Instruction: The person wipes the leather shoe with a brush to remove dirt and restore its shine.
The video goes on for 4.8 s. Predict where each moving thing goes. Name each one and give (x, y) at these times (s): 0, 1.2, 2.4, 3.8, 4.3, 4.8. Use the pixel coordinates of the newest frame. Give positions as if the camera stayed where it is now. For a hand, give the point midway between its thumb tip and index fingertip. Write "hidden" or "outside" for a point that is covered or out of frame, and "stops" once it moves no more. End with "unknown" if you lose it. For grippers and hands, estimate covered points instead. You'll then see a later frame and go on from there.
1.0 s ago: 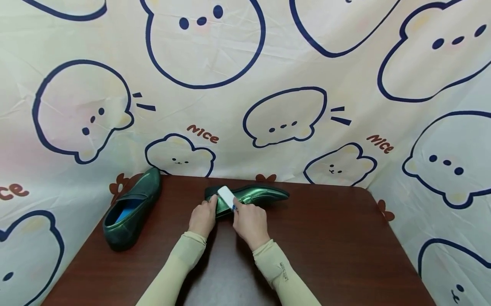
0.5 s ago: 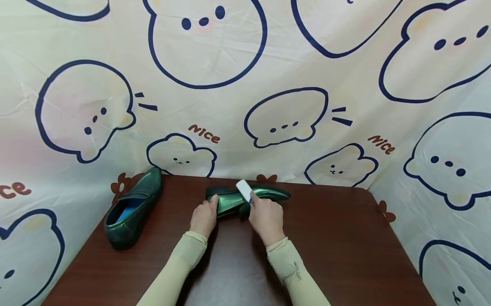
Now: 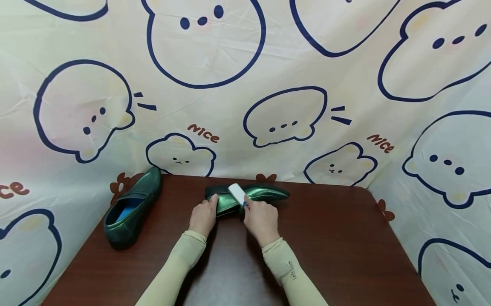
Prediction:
white brush with blue handle: (241, 200) (250, 192) (254, 191) (276, 191) (273, 189) (261, 186)
left hand: (208, 206) (226, 200) (227, 197) (226, 195) (229, 192) (229, 191)
right hand: (240, 200) (248, 194) (252, 193) (273, 193) (271, 191) (259, 187)

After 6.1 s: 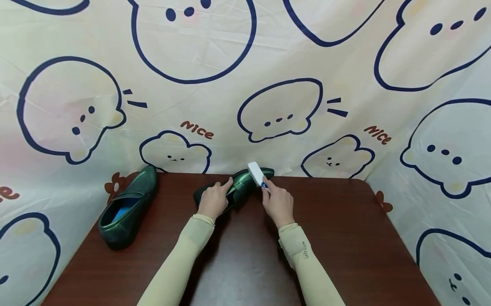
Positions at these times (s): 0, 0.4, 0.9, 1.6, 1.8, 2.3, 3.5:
white brush with blue handle: (260, 179) (279, 178) (253, 180) (278, 178) (279, 180) (283, 179) hidden
right hand: (259, 182) (274, 180) (251, 182) (276, 181) (277, 181) (280, 181) unknown

